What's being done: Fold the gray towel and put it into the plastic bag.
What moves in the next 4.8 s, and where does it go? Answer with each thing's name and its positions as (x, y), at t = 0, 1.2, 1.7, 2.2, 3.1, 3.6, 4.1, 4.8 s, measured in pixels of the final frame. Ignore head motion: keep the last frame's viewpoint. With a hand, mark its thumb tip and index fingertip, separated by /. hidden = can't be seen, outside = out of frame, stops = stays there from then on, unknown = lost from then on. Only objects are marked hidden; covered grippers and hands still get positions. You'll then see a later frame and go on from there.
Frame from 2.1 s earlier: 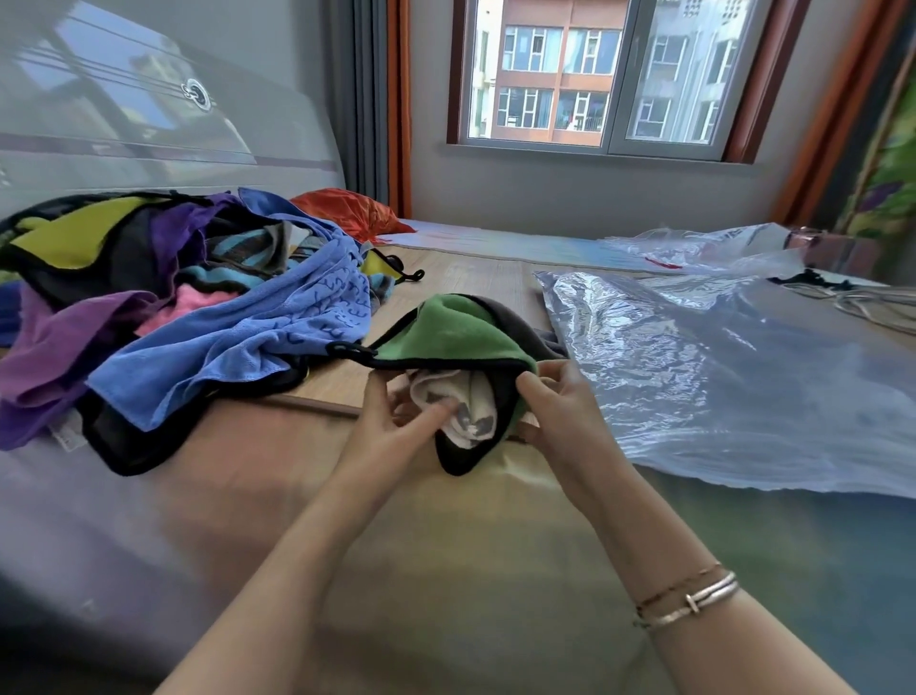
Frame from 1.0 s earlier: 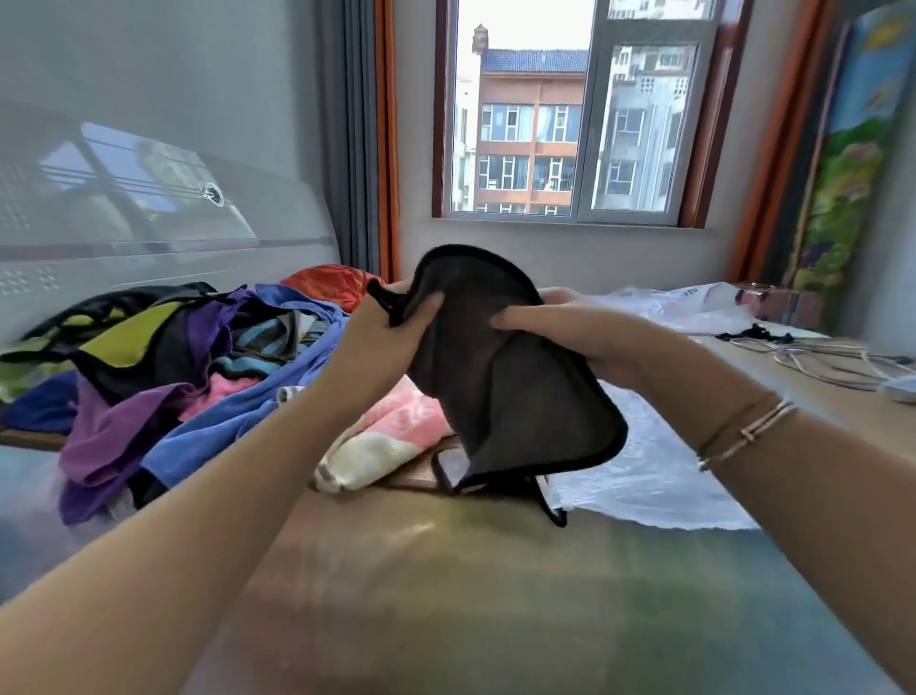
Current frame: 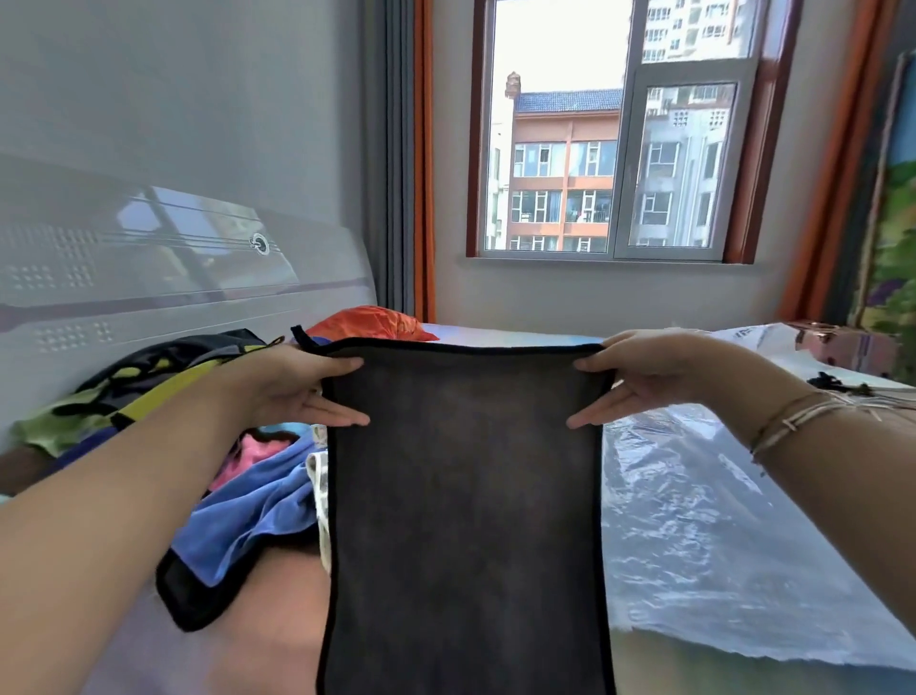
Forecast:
gray and green towel with black trim: (465, 523) (504, 570) (494, 516) (488, 531) (565, 449) (613, 497) (678, 464) (723, 546)
left hand: (367, 369)/(374, 376) (384, 540)/(398, 525) (422, 429)/(422, 441) (445, 477)/(413, 476) (443, 348)/(435, 336) (595, 407)/(598, 367) (642, 433)/(657, 356) (690, 426)/(663, 451)
right hand: (577, 374)/(574, 374) (623, 544)/(620, 549) (589, 473)/(594, 483) (553, 487)/(553, 481) (690, 376)/(688, 397) (666, 402)/(674, 411) (733, 391)/(732, 386) (795, 547)/(762, 505)

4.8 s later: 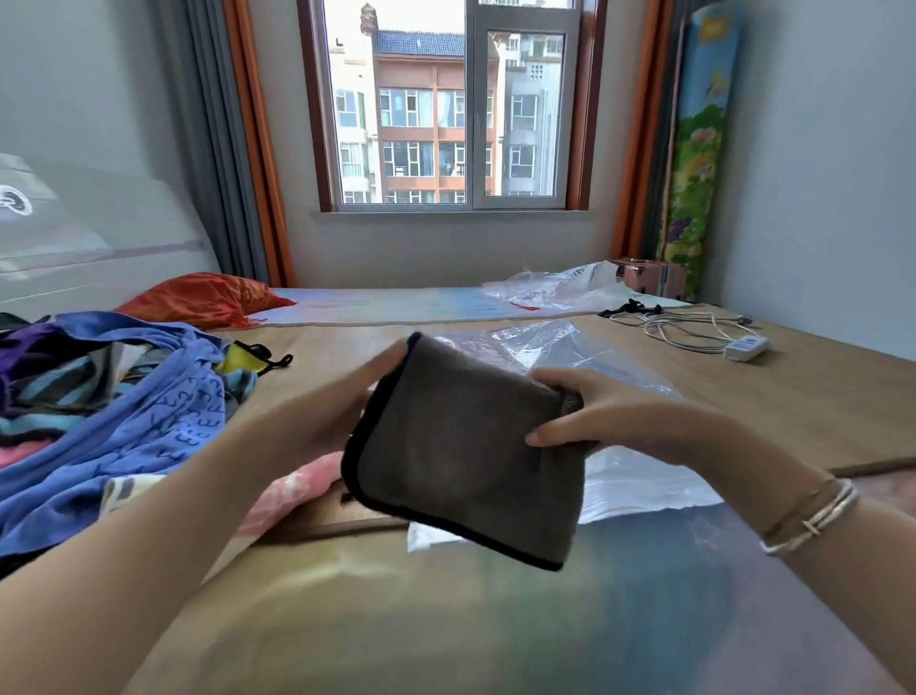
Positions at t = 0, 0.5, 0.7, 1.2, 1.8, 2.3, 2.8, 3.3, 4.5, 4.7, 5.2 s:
gray and green towel with black trim: (469, 451) (493, 436) (516, 433) (683, 502) (696, 504) (594, 452) (574, 416) (578, 392) (547, 364) stops
large clear plastic bag: (601, 430) (601, 430) (601, 430) (601, 430) (597, 418) (652, 479) (595, 456) (611, 395) (601, 380) (608, 406) (559, 426)
left hand: (418, 348)/(432, 377) (451, 368)/(451, 348) (464, 366)/(470, 350) (609, 406)/(617, 427) (544, 405)/(553, 413) (515, 345)/(524, 359) (521, 406)/(509, 336) (501, 316)/(515, 303) (497, 305)/(508, 301) (520, 338)/(506, 324) (455, 446)/(438, 405)
right hand: (526, 440)/(506, 410) (562, 395)/(555, 417) (605, 393)/(600, 379) (694, 444)/(670, 428) (734, 463)/(724, 438) (603, 402)/(601, 390) (527, 457)/(550, 428) (562, 432)/(545, 402) (543, 396)/(548, 392) (533, 407)/(541, 403) (507, 453)/(514, 462)

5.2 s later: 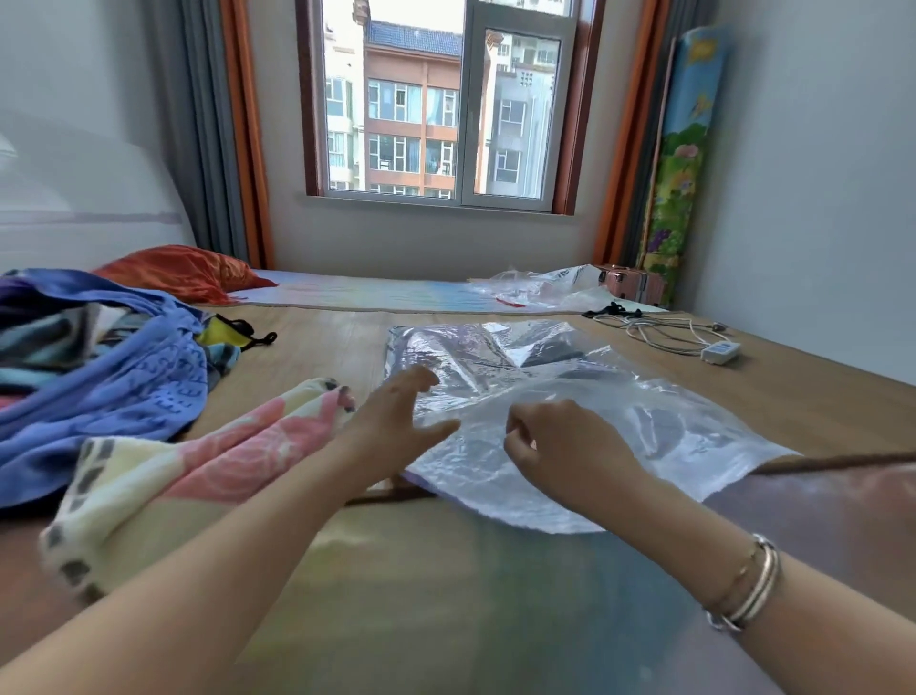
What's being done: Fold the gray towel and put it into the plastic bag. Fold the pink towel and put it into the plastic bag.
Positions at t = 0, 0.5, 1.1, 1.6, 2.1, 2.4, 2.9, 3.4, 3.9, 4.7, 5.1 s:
pink and cream towel: (208, 473) (208, 473) (247, 458) (239, 514) (289, 502) (262, 488) (250, 493) (264, 463) (242, 464) (240, 447) (220, 499)
left hand: (457, 418)/(441, 377) (225, 535)/(199, 480) (166, 476)/(155, 468) (112, 499)/(114, 518) (173, 512)/(172, 461) (182, 481)/(176, 430) (160, 482)/(154, 459) (167, 514)/(156, 436) (103, 487)/(116, 434) (113, 227)/(166, 153) (157, 303)/(213, 252)
right hand: (512, 424)/(516, 434) (302, 511)/(296, 495) (273, 458)/(281, 461) (302, 428)/(298, 424) (298, 434)/(299, 436) (258, 427)/(229, 413) (199, 523)/(211, 493) (258, 437)/(248, 436) (219, 439)/(216, 439) (240, 227)/(266, 164) (281, 347)/(280, 337)

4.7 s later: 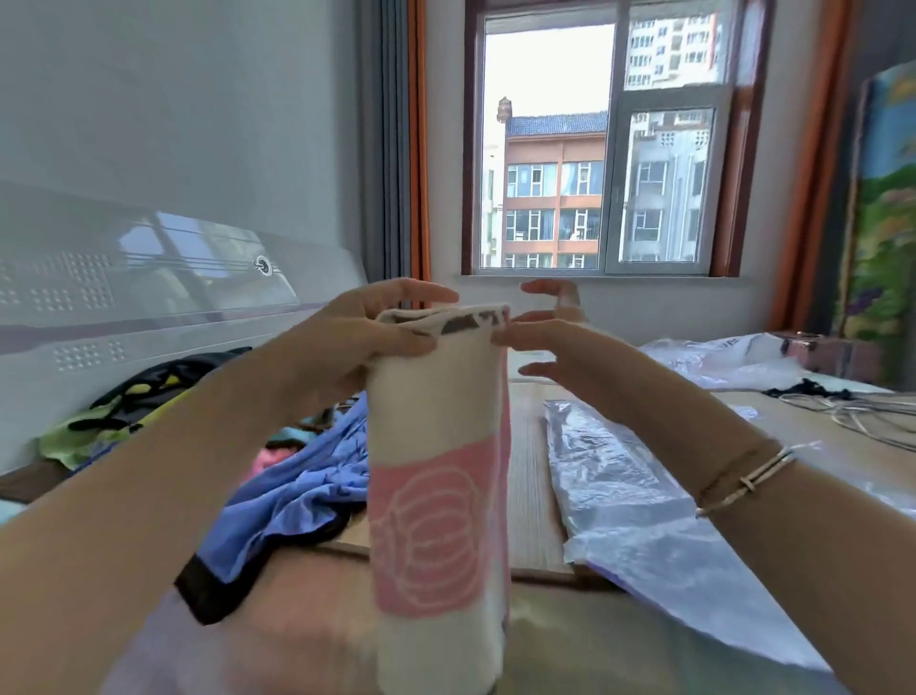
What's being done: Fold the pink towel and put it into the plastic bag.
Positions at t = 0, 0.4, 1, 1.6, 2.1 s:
pink and cream towel: (438, 509) (424, 547) (447, 499) (435, 546) (458, 529)
left hand: (435, 360)/(459, 305) (433, 403)/(466, 363) (431, 373)/(428, 371) (401, 520)/(389, 523) (449, 526)/(446, 509)
right hand: (490, 347)/(504, 297) (509, 439)/(504, 428) (503, 368)/(497, 367) (466, 595)/(470, 565) (504, 522)/(495, 495)

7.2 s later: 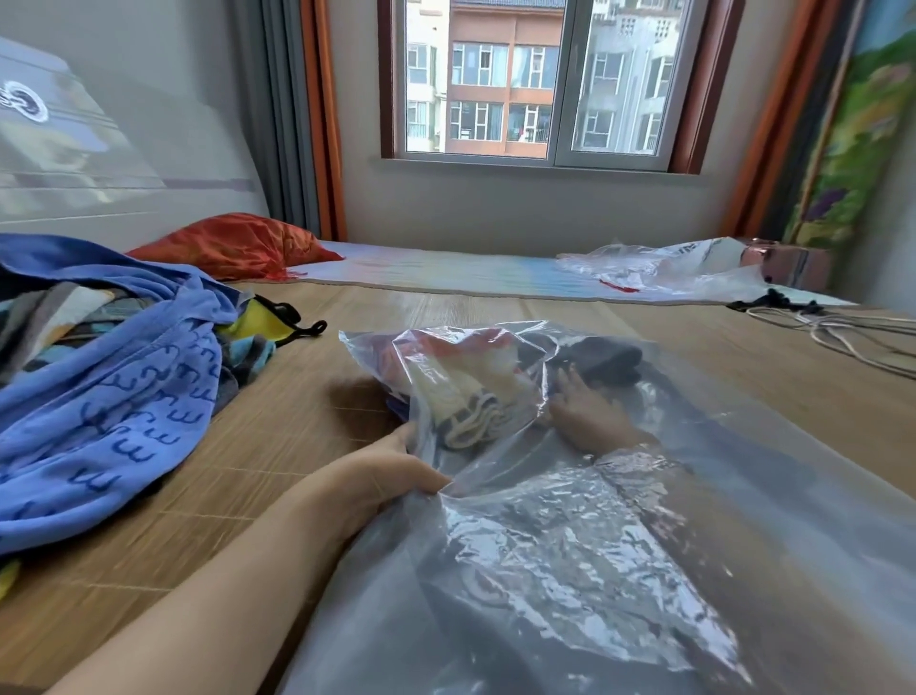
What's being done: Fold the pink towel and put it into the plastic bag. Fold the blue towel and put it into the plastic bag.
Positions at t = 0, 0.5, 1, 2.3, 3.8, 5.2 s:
blue towel with dark lettering: (114, 408) (114, 408) (114, 408) (114, 408) (319, 478) (418, 539)
large clear plastic bag: (601, 516) (694, 521) (689, 500) outside stops
left hand: (462, 500)/(475, 436) (491, 395)/(416, 390) (371, 503)/(315, 470) outside outside outside/(246, 661)

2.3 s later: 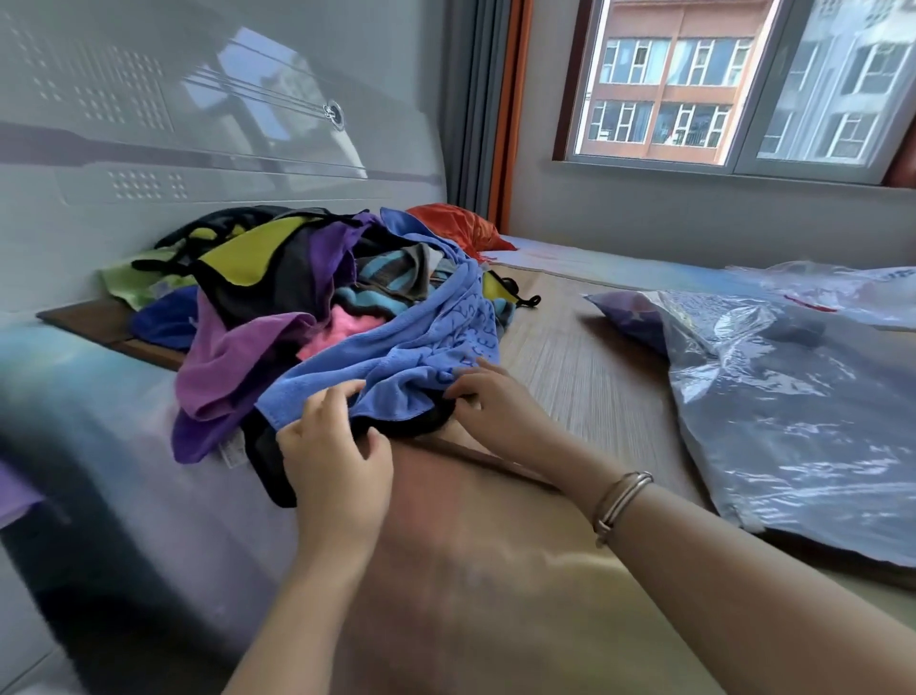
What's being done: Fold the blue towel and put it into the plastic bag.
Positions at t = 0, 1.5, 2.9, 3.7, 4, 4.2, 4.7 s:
blue towel with dark lettering: (401, 351) (552, 412) (637, 473) (615, 535) (638, 572) (628, 576) (618, 574)
left hand: (365, 431)/(357, 387) (621, 538)/(606, 505) (694, 451)/(698, 439) (740, 507)/(728, 522) (719, 485)/(720, 487) (741, 528)/(713, 558) (720, 533)/(723, 523)
right hand: (461, 399)/(440, 396) (657, 475)/(683, 486) outside (777, 502)/(760, 505) (907, 643)/(889, 672) (867, 620)/(841, 662) (750, 493)/(720, 441)

